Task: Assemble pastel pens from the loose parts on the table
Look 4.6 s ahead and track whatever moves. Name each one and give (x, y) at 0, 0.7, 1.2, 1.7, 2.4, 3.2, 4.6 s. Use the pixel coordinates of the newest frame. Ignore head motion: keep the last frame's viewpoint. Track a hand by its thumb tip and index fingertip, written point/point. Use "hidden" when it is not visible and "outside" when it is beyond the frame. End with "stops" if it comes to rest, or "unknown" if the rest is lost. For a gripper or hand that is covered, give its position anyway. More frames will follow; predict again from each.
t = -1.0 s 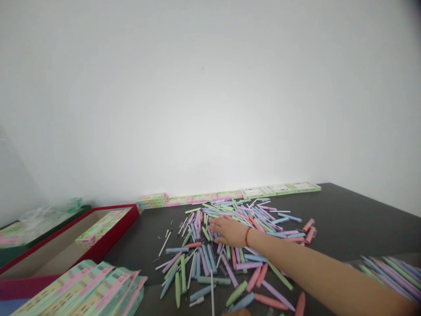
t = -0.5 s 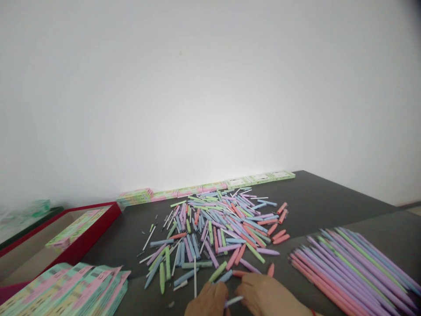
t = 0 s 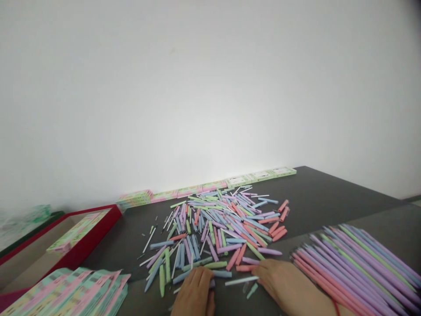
white pen refill: (241, 281) (237, 270) (238, 278) outside (241, 297) (240, 283) (225, 289)
purple pen barrel: hidden hidden hidden hidden (199, 275) (208, 277) (196, 293)
purple pen cap: (211, 284) hidden hidden (221, 300) stops
right hand: (259, 275)/(254, 283) (255, 284)/(236, 272) (253, 286)/(242, 286) outside (258, 293)/(245, 295) (261, 280)/(247, 279) (224, 294)/(220, 278)

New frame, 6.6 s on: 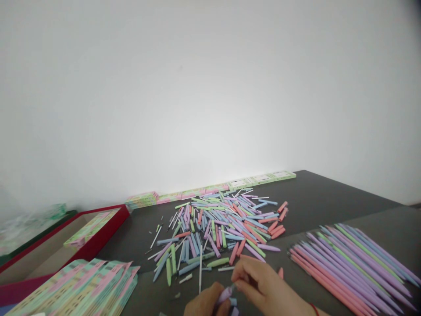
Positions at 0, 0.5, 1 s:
purple pen barrel: hidden (222, 304) (224, 291)
right hand: (237, 286)/(235, 288) (230, 305)/(222, 303) (239, 303)/(228, 295)

